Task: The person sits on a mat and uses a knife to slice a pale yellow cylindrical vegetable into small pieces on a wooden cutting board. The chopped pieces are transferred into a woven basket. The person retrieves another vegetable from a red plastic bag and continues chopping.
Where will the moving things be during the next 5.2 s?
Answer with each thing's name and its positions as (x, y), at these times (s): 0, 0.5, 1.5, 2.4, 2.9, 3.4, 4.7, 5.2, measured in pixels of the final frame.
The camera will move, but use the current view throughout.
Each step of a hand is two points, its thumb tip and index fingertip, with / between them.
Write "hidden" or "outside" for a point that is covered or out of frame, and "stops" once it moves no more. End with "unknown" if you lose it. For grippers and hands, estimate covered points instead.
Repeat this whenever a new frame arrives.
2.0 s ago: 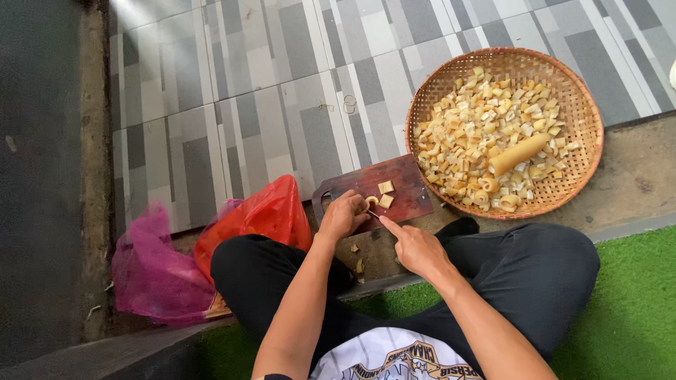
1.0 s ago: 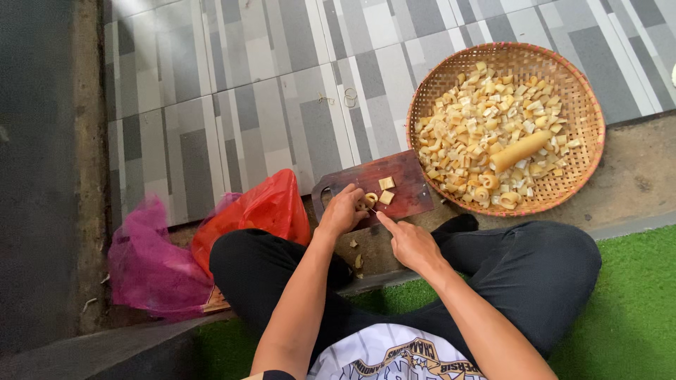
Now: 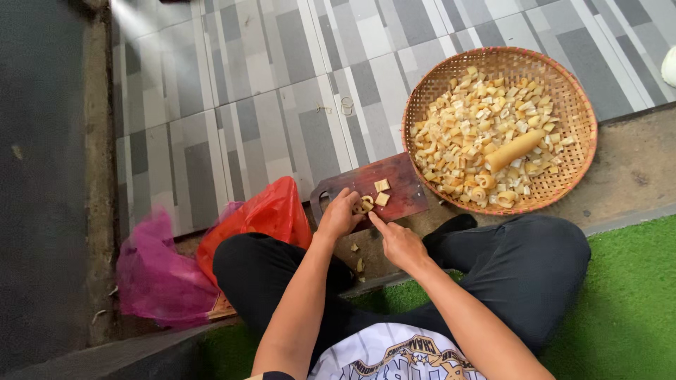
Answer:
small kitchen knife: (369, 211) (369, 209) (367, 215) (453, 149) (513, 126) (523, 134) (442, 149) (403, 189)
pale yellow vegetable chunk: (359, 208) (357, 210) (358, 208) (363, 194) hidden hidden hidden hidden
pale yellow vegetable chunk: (485, 180) (485, 180) (485, 180) hidden hidden hidden (368, 203) (366, 200)
left hand: (362, 219)/(356, 205) (363, 215)/(355, 205) (361, 216)/(358, 201) (379, 216)/(358, 185) (447, 174)/(427, 147) (478, 219)/(481, 203) (382, 207)/(366, 206) (370, 200)/(364, 195)
right hand: (386, 237)/(372, 212) (396, 238)/(380, 212) (393, 242)/(375, 216) (466, 173)/(460, 154) (515, 150)/(514, 136) (525, 156)/(527, 143) (454, 167)/(450, 152) (421, 207)/(414, 197)

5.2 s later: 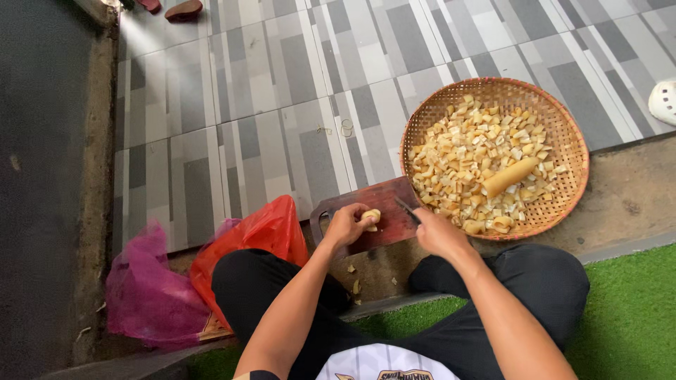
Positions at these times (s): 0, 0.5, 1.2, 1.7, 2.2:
small kitchen knife: (408, 209) (391, 220) (397, 217) (379, 223) (380, 223)
left hand: (375, 218)/(369, 213) (383, 223)/(373, 216) (368, 233)/(371, 206) stops
right hand: (424, 227)/(417, 217) (406, 237)/(401, 228) (416, 235)/(403, 209) (407, 249)/(387, 223) (407, 249)/(388, 223)

